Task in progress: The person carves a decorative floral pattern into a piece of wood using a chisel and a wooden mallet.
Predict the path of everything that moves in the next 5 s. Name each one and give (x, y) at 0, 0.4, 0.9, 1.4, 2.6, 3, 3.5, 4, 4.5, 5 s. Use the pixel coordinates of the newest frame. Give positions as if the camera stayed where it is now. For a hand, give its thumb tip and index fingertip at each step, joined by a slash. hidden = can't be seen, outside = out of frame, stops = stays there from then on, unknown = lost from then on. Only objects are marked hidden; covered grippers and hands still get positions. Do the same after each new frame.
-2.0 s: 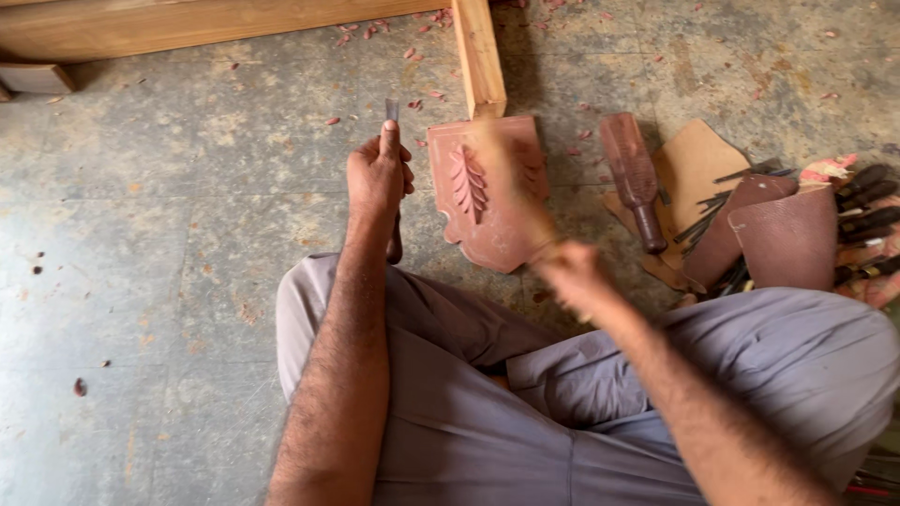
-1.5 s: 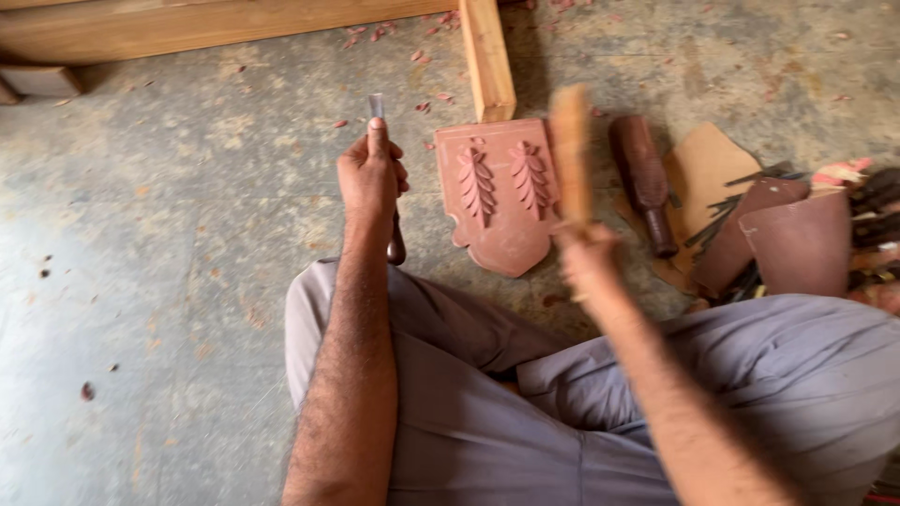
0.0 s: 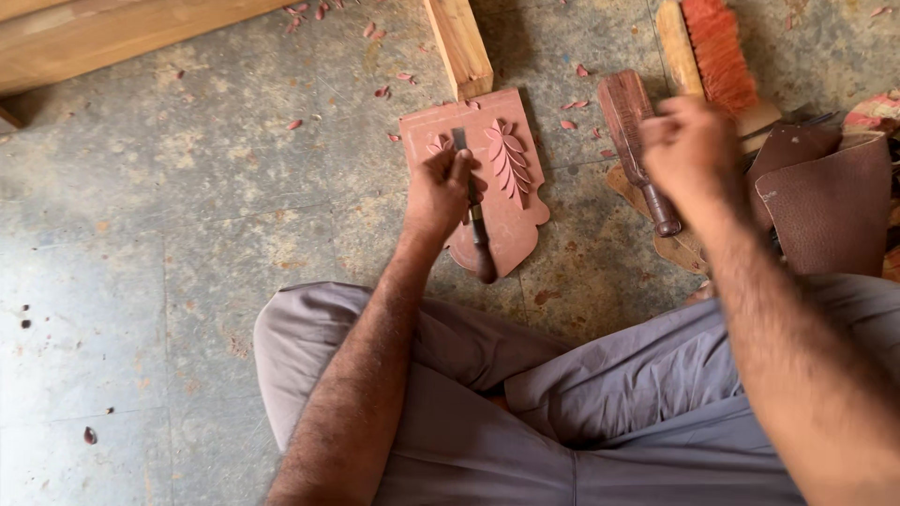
flat chisel with dark handle and brass ferrule: (474, 207) (494, 191) (565, 132) (560, 174) (525, 207) (524, 207) (524, 208) (523, 206) (527, 198) (527, 217)
left hand: (467, 150)/(478, 174) (456, 144)/(469, 152) (492, 203)/(508, 151) (494, 190)/(512, 174) (516, 183)/(515, 205) stops
right hand: (656, 132)/(656, 114) (495, 218)/(499, 217) (552, 156)/(559, 154) (558, 205)/(558, 209) (524, 221)/(527, 192) (525, 223)/(527, 196) (525, 224)/(530, 197) (522, 220)/(524, 195) (527, 207)/(529, 179) (530, 229)/(532, 206)

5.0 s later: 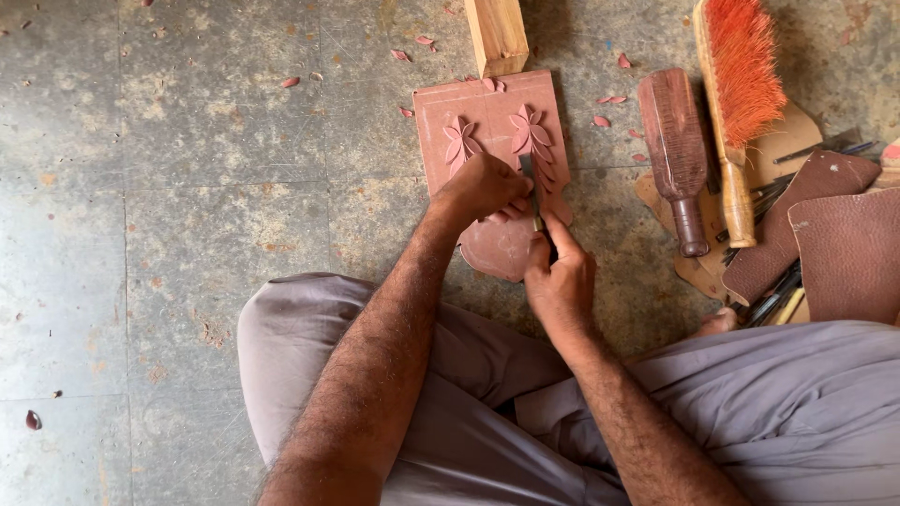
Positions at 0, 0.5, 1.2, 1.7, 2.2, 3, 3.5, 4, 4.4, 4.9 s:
flat chisel with dark handle and brass ferrule: (536, 219) (534, 212) (531, 208) (567, 191) (529, 211) (527, 215) (528, 214) (534, 205) (562, 179) (553, 199)
left hand: (528, 180)/(522, 199) (528, 182)/(522, 195) (524, 177)/(519, 188) (523, 175)/(513, 188) (528, 179)/(450, 96) (528, 177)/(450, 89) (530, 183)/(451, 89) (537, 171)/(450, 87) (532, 145)/(451, 87) (508, 114)/(463, 81)
right hand: (540, 235)/(544, 210) (536, 231)/(539, 206) (533, 224)/(536, 198) (563, 209)/(573, 180) (529, 224)/(535, 200) (527, 231)/(537, 201) (527, 232)/(535, 204) (535, 219)/(541, 194) (560, 187)/(569, 160) (551, 210)/(559, 181)

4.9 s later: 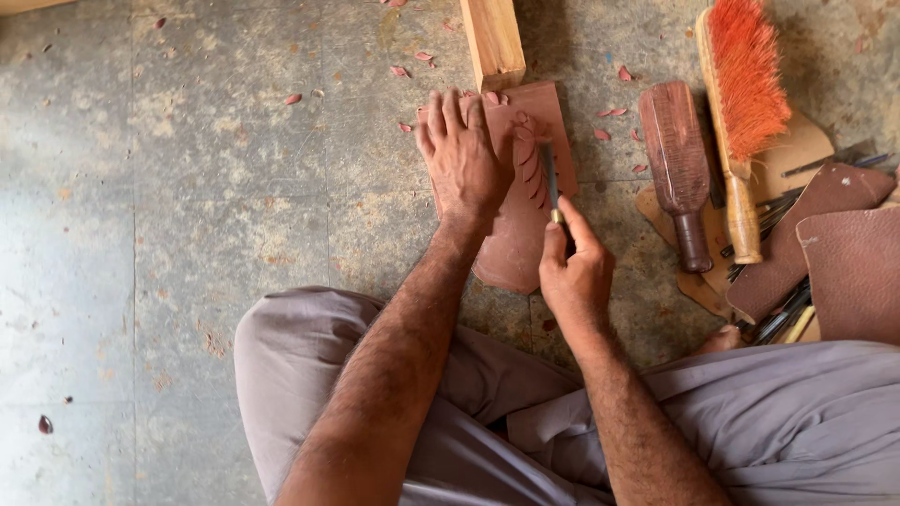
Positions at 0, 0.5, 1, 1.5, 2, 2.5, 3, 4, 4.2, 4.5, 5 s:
flat chisel with dark handle and brass ferrule: (555, 214) (541, 217) (541, 215) (540, 213) (558, 208) (538, 217) (539, 216) (562, 199) (549, 216) (536, 223) (536, 220)
left hand: (511, 129)/(467, 98) (521, 220)/(526, 179) (524, 220)/(525, 172) (527, 220)/(522, 171) (523, 212)/(520, 150) (526, 207)/(529, 165) (529, 209)/(534, 169) (533, 204)/(525, 157) (531, 201)/(526, 156) (527, 217)/(521, 175) (524, 204)/(525, 173)
right hand: (552, 224)/(561, 196) (541, 233)/(544, 205) (540, 227)/(544, 202) (539, 224)/(542, 200) (555, 220)/(565, 194) (534, 231)/(543, 207) (538, 228)/(544, 199) (560, 208)/(567, 184) (546, 228)/(555, 203) (537, 236)/(544, 213) (535, 229)/(541, 208)

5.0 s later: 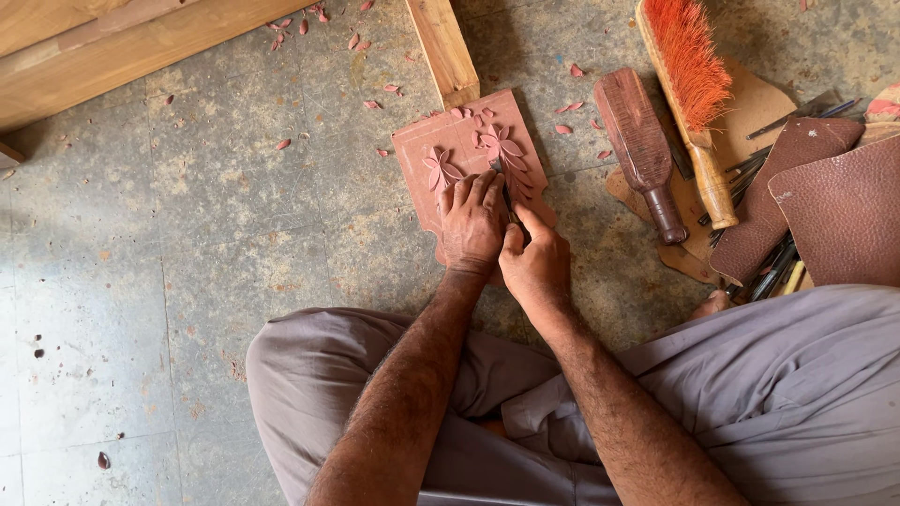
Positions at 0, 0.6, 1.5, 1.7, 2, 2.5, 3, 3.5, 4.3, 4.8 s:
flat chisel with dark handle and brass ferrule: (513, 216) (511, 204) (518, 200) (538, 191) (510, 200) (527, 206) (509, 218) stops
left hand: (500, 203)/(497, 173) (501, 199)/(491, 162) (505, 192)/(490, 151) (506, 191)/(487, 141) (497, 182)/(479, 157) (494, 192)/(491, 164) (500, 204)/(496, 174) (499, 203)/(498, 171) stops
right hand: (511, 226)/(516, 204) (512, 212)/(514, 189) (519, 214)/(523, 191) (539, 203)/(543, 180) (511, 208)/(512, 184) (524, 218)/(536, 190) (509, 230)/(515, 204) (508, 226)/(516, 202) stops

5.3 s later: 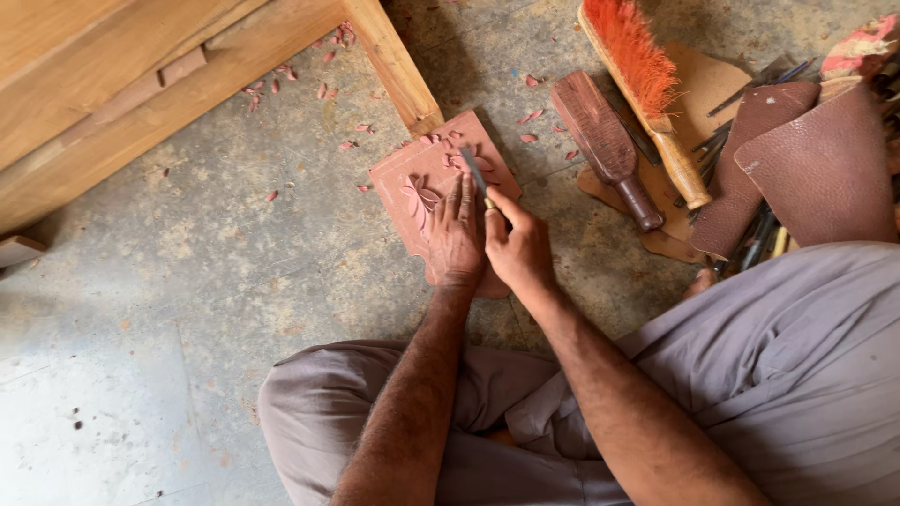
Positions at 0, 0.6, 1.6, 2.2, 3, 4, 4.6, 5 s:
flat chisel with dark handle and brass ferrule: (488, 201) (489, 222) (491, 215) (491, 213) (497, 210) (532, 188) (524, 207) (526, 203)
left hand: (479, 209)/(464, 174) (479, 216)/(477, 180) (480, 206)/(473, 175) (484, 216)/(479, 176) (486, 206)/(481, 172) (448, 187)/(440, 148) (520, 214)/(503, 171) (521, 210)/(502, 166)
right hand: (492, 213)/(492, 192) (488, 232)/(492, 210) (493, 224)/(494, 202) (493, 226)/(497, 205) (499, 223)/(500, 202) (538, 209)/(543, 175) (523, 222)/(519, 195) (522, 217)/(521, 189)

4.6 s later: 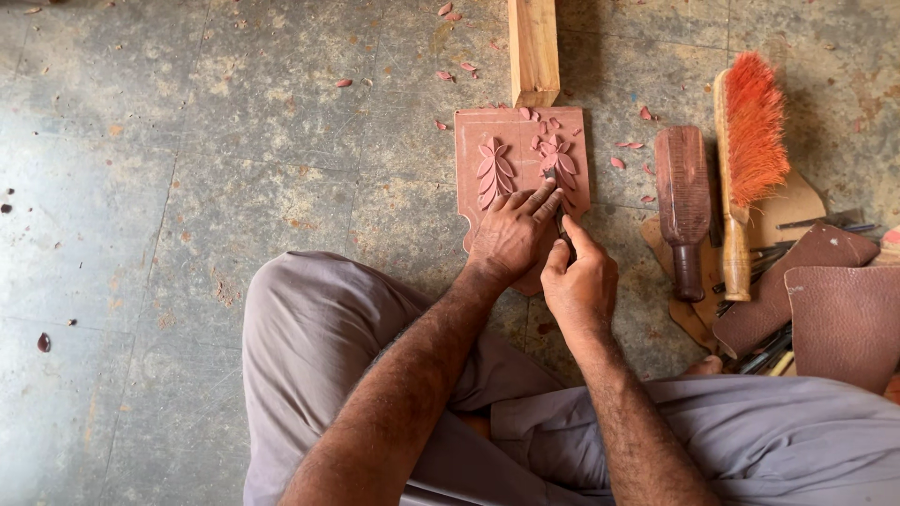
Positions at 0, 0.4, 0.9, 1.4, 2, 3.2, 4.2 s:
left hand: (550, 233)/(555, 188) (552, 230)/(557, 183) (550, 230)/(555, 183) (558, 231)/(555, 184) (559, 236)/(554, 188) (562, 231)/(555, 181) (547, 193)/(555, 174)
right hand: (560, 242)/(567, 217) (561, 238)/(570, 213) (561, 241)/(569, 216) (562, 238)/(571, 212) (563, 245)/(570, 218) (565, 236)/(571, 207) (575, 234)/(584, 208)

